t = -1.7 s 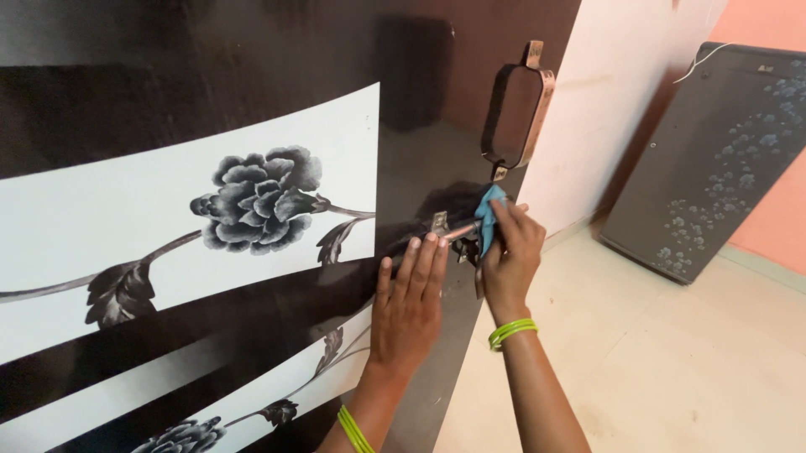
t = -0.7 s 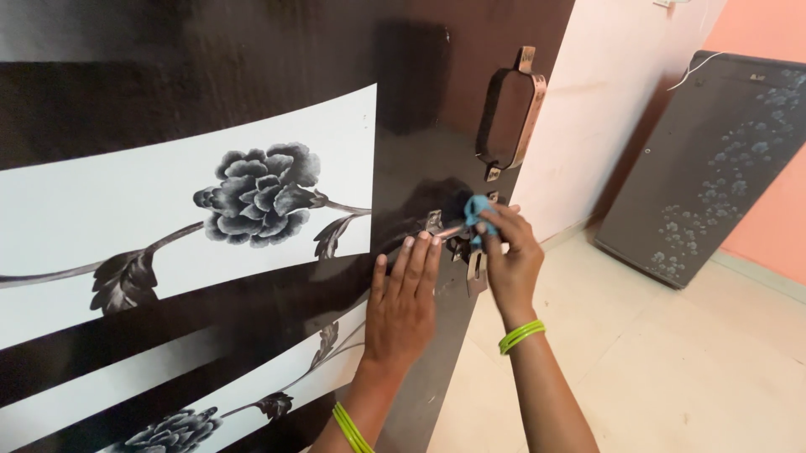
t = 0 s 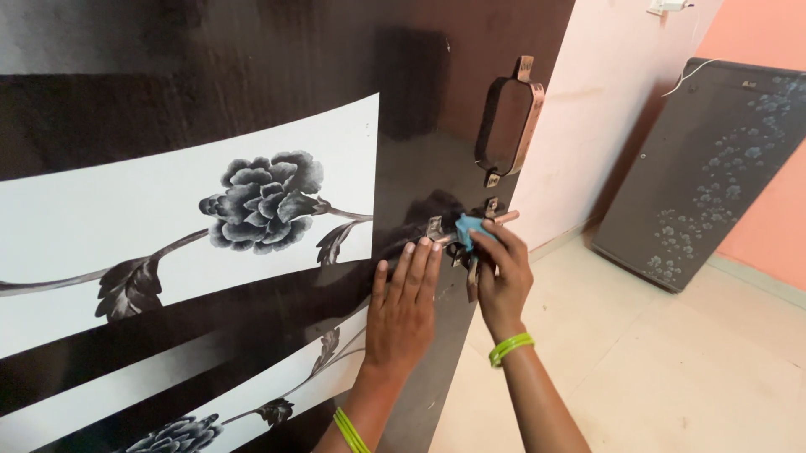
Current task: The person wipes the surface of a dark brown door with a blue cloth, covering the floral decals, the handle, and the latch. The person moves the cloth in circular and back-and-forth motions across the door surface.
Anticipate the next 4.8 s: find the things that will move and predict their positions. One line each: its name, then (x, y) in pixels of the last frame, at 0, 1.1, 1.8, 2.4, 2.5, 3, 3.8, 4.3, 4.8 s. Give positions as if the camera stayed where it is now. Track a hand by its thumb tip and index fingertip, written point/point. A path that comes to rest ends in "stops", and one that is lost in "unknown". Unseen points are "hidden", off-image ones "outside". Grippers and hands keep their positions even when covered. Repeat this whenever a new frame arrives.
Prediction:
blue cloth: (470, 230) (469, 229) (473, 210) (492, 200) (471, 219) (490, 273) (538, 302) (517, 301) (511, 259)
left hand: (426, 291)/(435, 247) (424, 288)/(432, 245) (428, 292)/(432, 248) (431, 294)/(433, 249) (431, 295)/(432, 250) (432, 293)/(434, 248) (496, 344)/(472, 288) (493, 340)/(470, 284) (451, 297)/(447, 252)
right hand: (485, 253)/(476, 233) (486, 252)/(474, 229) (485, 240)/(477, 213) (507, 225)/(495, 201) (496, 235)/(484, 215) (500, 285)/(497, 272) (546, 321)/(542, 310) (529, 321)/(522, 307) (519, 266)/(520, 250)

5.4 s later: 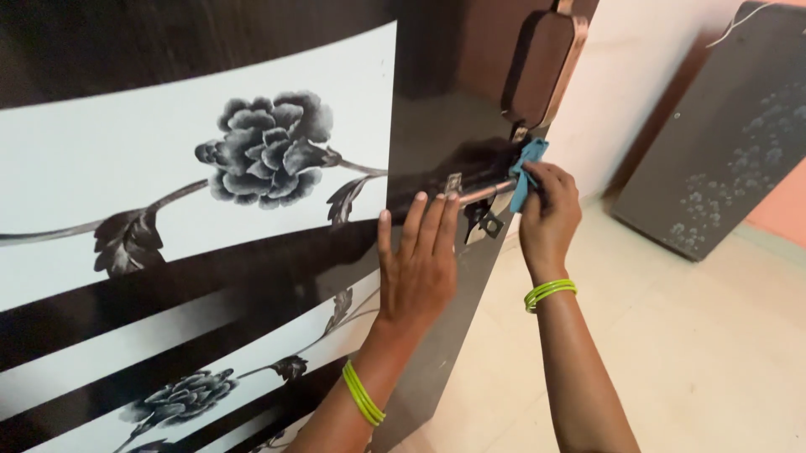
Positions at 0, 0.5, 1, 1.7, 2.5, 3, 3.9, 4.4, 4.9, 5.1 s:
blue cloth: (526, 171) (520, 156) (524, 170) (533, 187) (471, 176) (463, 184) (524, 155) (503, 171) (484, 180) (520, 169)
right hand: (537, 191)/(528, 164) (529, 187)/(516, 150) (535, 201)/(526, 180) (532, 200)/(537, 182) (475, 216)/(464, 195) (476, 219)/(465, 193) (530, 187)/(524, 167) (512, 182)/(510, 161) (482, 200)/(480, 183) (512, 186)/(511, 170)

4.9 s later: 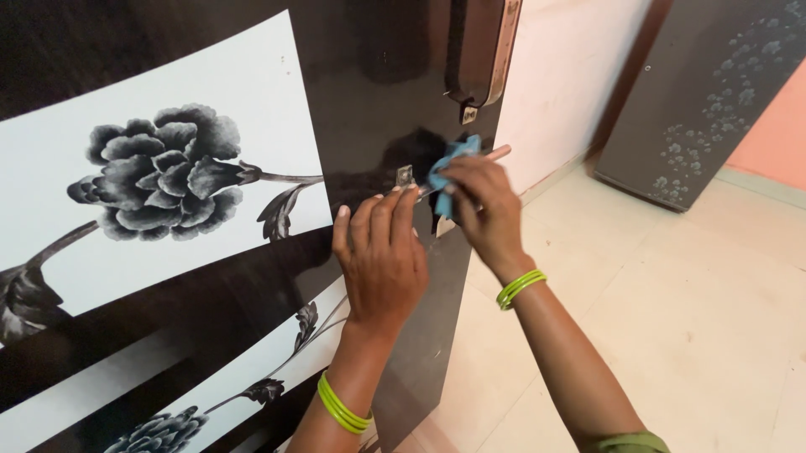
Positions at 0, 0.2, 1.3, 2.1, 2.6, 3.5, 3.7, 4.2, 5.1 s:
blue cloth: (452, 165) (488, 148) (446, 150) (464, 188) (472, 192) (463, 207) (474, 172) (492, 134) outside
right hand: (454, 186)/(449, 169) (483, 167)/(479, 151) (449, 175)/(442, 154) (471, 200)/(472, 188) (467, 200)/(468, 186) (443, 212)/(455, 204) (462, 185)/(471, 168) (490, 152)/(487, 132) (504, 44)/(507, 14)

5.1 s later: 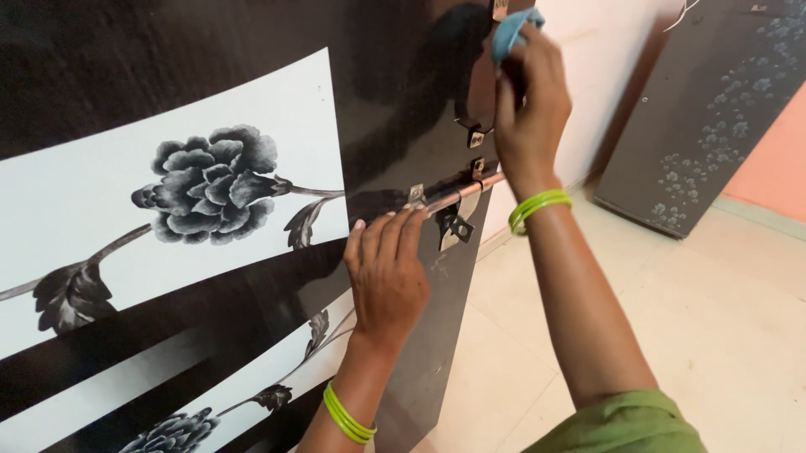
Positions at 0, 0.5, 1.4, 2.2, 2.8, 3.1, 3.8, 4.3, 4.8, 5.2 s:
blue cloth: (514, 33) (509, 20) (490, 49) (496, 93) (486, 94) (508, 47) (505, 43) (512, 46) (519, 52) (516, 62)
left hand: (405, 249)/(416, 212) (428, 231)/(428, 201) (465, 222)/(461, 178) (465, 208)/(462, 174) (467, 216)/(463, 179) (476, 182)/(471, 139) (494, 92)/(527, 38) (483, 74)/(483, 62) (500, 88)/(514, 57) (515, 103)/(527, 77)
right hand: (507, 72)/(510, 45) (507, 59)/(506, 40) (488, 83)/(489, 61) (486, 131)/(486, 109) (492, 146)/(468, 119) (502, 104)/(496, 65) (492, 111)/(518, 56) (498, 94)/(510, 67) (518, 90)/(528, 68) (528, 88)/(503, 87)

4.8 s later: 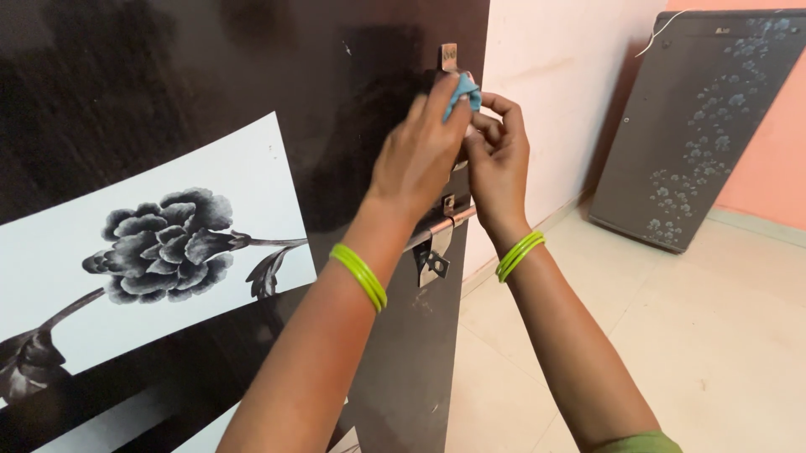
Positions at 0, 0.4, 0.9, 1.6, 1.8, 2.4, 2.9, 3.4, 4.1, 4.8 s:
blue cloth: (463, 94) (462, 104) (475, 86) hidden hidden hidden hidden hidden (471, 79) (440, 54)
left hand: (450, 129)/(459, 99) (465, 143)/(474, 118) (468, 122)/(472, 105) (491, 117)/(491, 121) (492, 93)/(493, 100) (503, 82)/(504, 88) (495, 100)/(499, 95) (498, 87)/(494, 92) (460, 110)/(460, 98) (432, 112)/(434, 90)
right hand: (469, 129)/(476, 108) (479, 127)/(456, 127) (483, 127)/(457, 141) (481, 143)/(472, 143) (485, 143)/(470, 147) (481, 146)/(471, 141) (496, 143)/(475, 152) (501, 137)/(477, 152) (507, 134)/(487, 160) (494, 135)/(475, 155)

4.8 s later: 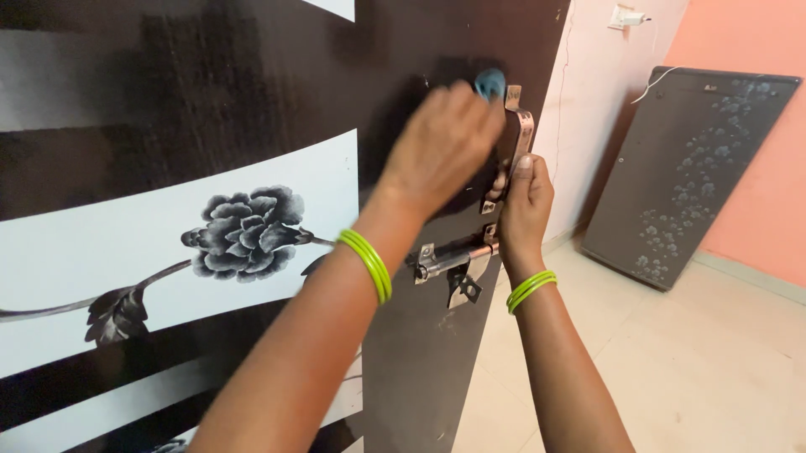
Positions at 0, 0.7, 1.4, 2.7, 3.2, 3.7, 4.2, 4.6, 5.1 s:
blue cloth: (489, 86) (479, 99) (474, 179) outside outside (435, 139) (423, 98) (410, 57) (443, 102)
left hand: (475, 134)/(479, 115) (467, 158)/(493, 102) (460, 218)/(492, 171) (428, 39)/outside (253, 9)/outside (426, 190)/(443, 125) (365, 152)/(347, 79) (385, 114)/(398, 48) (418, 154)/(434, 101)
right hand: (526, 159)/(506, 176) (520, 156)/(503, 174) (505, 179)/(508, 161) (448, 215)/(471, 176) (448, 212)/(472, 176) (446, 181)/(472, 137) (357, 144)/(352, 74) (407, 85)/(431, 23) (432, 116)/(467, 77)

